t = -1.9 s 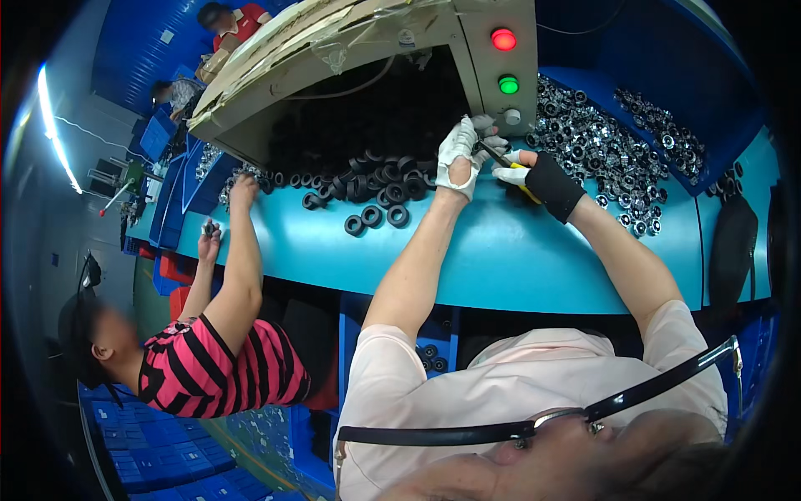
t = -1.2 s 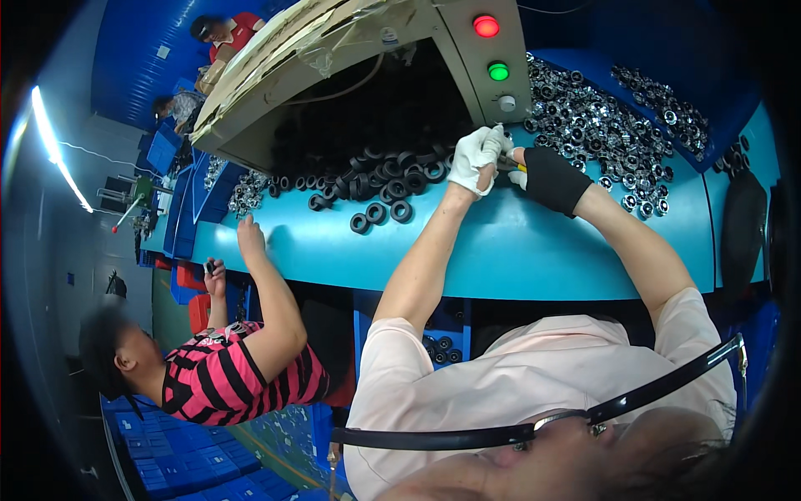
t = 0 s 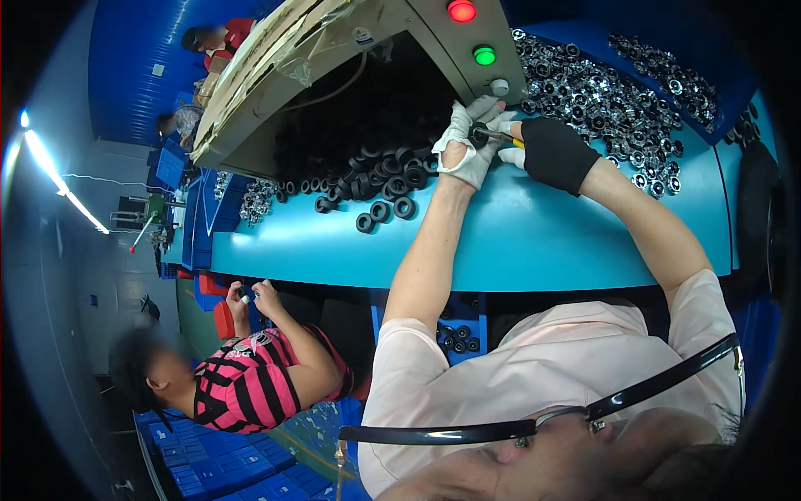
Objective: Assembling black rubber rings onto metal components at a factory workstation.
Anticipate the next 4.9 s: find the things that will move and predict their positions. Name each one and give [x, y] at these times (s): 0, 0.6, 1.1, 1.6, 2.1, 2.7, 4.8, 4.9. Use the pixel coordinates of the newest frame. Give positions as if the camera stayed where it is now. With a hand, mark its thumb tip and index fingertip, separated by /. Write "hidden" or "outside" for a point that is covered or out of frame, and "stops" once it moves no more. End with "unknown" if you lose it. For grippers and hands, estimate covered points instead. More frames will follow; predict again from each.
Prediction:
yellow-handled pliers: [511, 140] [504, 190] [504, 137] [503, 139] [505, 149] [494, 148] [506, 191] [506, 191]
black rubber ring: [478, 134] [442, 127] [476, 136] [469, 135] [487, 144] [471, 137] [497, 116] [499, 116]
chrome wheel hub: [478, 134] [442, 127] [477, 135] [471, 135] hidden hidden hidden hidden
left hand: [453, 103]/[488, 100] [405, 107]/[448, 89] [449, 101]/[493, 107] [439, 101]/[490, 111] [475, 109]/[505, 133] [443, 100]/[475, 111] [497, 133]/[489, 105] [499, 134]/[489, 102]
right hand: [508, 156]/[506, 133] [507, 205]/[515, 188] [506, 155]/[510, 130] [504, 151]/[515, 139] [513, 159]/[517, 154] [514, 161]/[514, 154] [513, 123]/[507, 102] [514, 123]/[506, 101]

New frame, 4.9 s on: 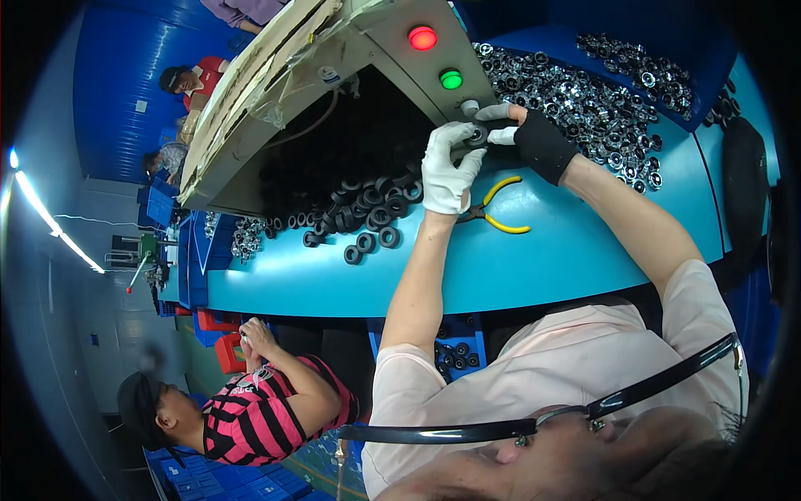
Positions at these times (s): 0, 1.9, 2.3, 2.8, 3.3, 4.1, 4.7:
black rubber ring: hidden hidden hidden [433, 150] [462, 161] [458, 162] [429, 178]
left hand: [476, 153]/[463, 122] [415, 98]/[407, 90] [403, 107]/[397, 103] [418, 140]/[420, 138] [446, 164]/[452, 148] [440, 161]/[446, 148] [421, 174]/[449, 149]
right hand: [489, 140]/[480, 119] [492, 169]/[481, 161] [487, 171]/[471, 158] [477, 160]/[471, 139] [476, 166]/[470, 145] [481, 167]/[473, 144] [481, 166]/[474, 140]

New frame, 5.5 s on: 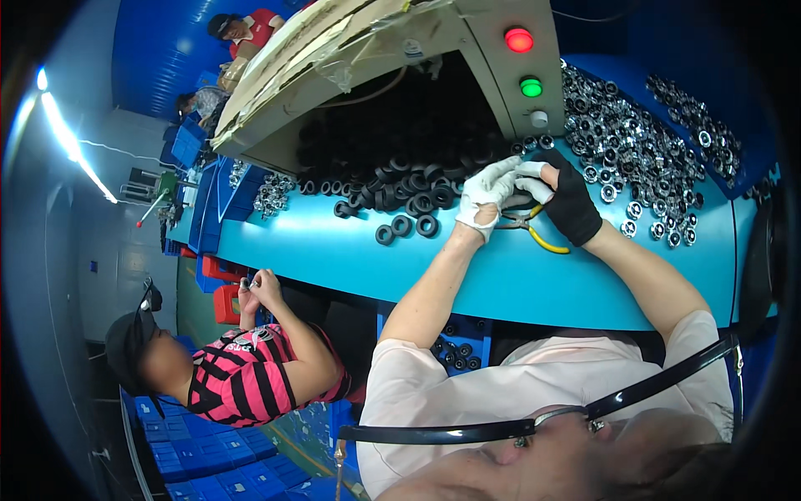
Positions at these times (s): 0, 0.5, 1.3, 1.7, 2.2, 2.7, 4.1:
black rubber ring: [518, 190] [522, 185] [527, 183] [521, 184] [522, 183] [519, 186] [533, 183]
left hand: [514, 176]/[515, 159] [522, 179]/[516, 161] [534, 187]/[528, 173] [517, 170]/[519, 170] [514, 168]/[521, 169] [510, 165]/[517, 164] [541, 198]/[527, 180]
right hand: [526, 187]/[522, 170] [531, 189]/[522, 170] [532, 198]/[535, 174] [527, 189]/[523, 166] [526, 186]/[532, 171] [525, 186]/[523, 174] [525, 188]/[535, 181]

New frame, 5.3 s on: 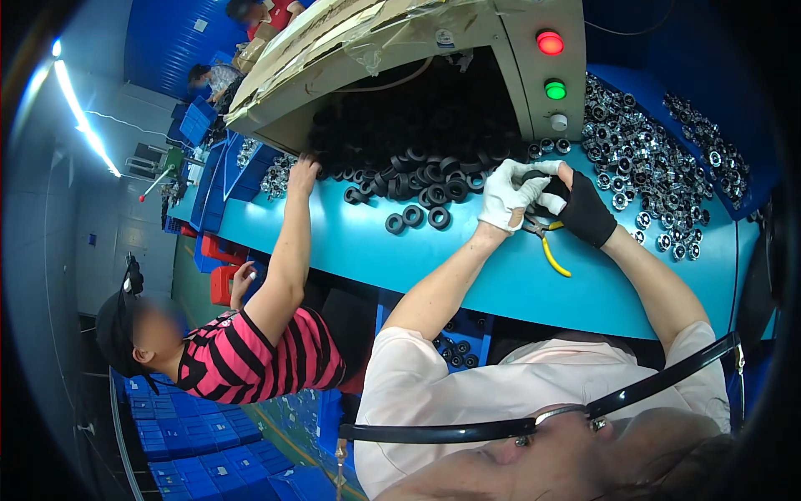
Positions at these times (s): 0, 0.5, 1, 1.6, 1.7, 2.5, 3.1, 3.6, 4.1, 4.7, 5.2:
left hand: [544, 181]/[536, 175] [540, 178]/[534, 176] [535, 174]/[532, 177] [520, 162]/[529, 170] [518, 162]/[529, 169] [523, 173]/[524, 177] [520, 164]/[526, 172] [520, 161]/[516, 157] [411, 344]/[400, 334] [497, 115]/[490, 90] [510, 76]/[499, 64]
right hand: [544, 199]/[538, 169] [545, 194]/[539, 166] [538, 198]/[538, 173] [538, 189]/[533, 166] [539, 188]/[534, 164] [535, 196]/[537, 180] [535, 197]/[533, 168] [538, 190]/[534, 160] [546, 161]/[544, 154] [552, 173]/[552, 159] [553, 167]/[544, 148]

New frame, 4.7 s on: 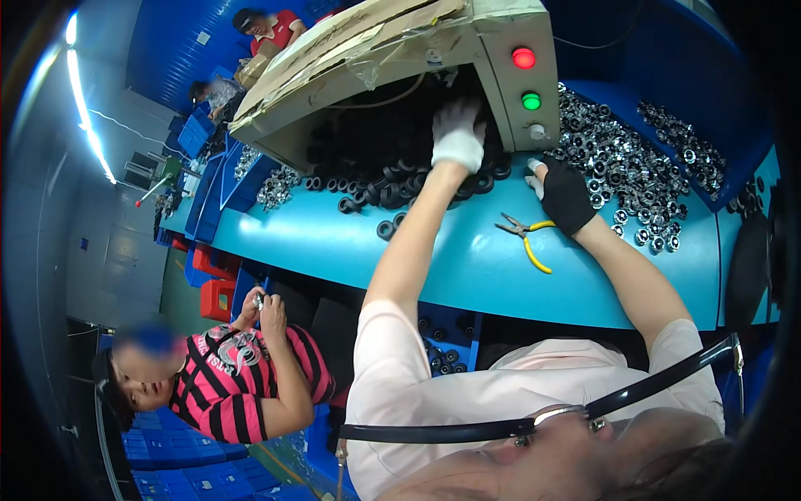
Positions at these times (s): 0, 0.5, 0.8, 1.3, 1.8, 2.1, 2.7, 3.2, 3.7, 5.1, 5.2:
black rubber ring: hidden hidden [457, 84] [507, 167] [511, 167] [506, 168] [505, 161] [516, 157] [501, 161] [505, 166] [522, 161]
left hand: [481, 129]/[475, 107] [494, 94]/[484, 84] [471, 95]/[464, 79] [507, 169]/[503, 153] [508, 170]/[504, 153] [498, 164]/[501, 154] [498, 164]/[499, 150] [504, 161]/[506, 147] [494, 153]/[507, 151] [489, 153]/[507, 157] [504, 158]/[516, 158]
right hand: [533, 181]/[533, 167] [533, 174]/[525, 156] [530, 179]/[527, 159] [525, 178]/[522, 156] [528, 174]/[523, 152] [526, 176]/[520, 156] [525, 170]/[522, 156] [540, 161]/[534, 147] [526, 170]/[530, 153] [525, 176]/[531, 157] [525, 181]/[529, 161]

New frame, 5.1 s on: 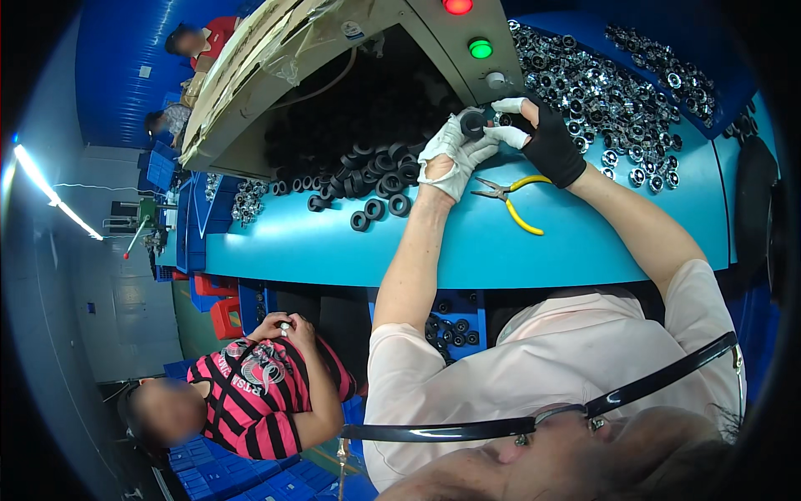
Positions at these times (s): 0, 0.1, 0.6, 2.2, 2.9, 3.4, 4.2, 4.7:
black rubber ring: [473, 124] [490, 115] [484, 138] [489, 134] hidden hidden hidden hidden
left hand: [452, 115]/[473, 113] [469, 116]/[484, 113] [470, 130]/[479, 123] [464, 130]/[472, 121] [471, 142]/[466, 124] [476, 150]/[471, 138] [480, 147]/[475, 139] [487, 138]/[485, 129]
right hand: [496, 132]/[500, 109] [498, 138]/[498, 114] [488, 145]/[488, 130] [485, 147]/[486, 126] [478, 150]/[470, 124] [479, 165]/[487, 142] [475, 164]/[483, 143] [460, 163]/[468, 146]

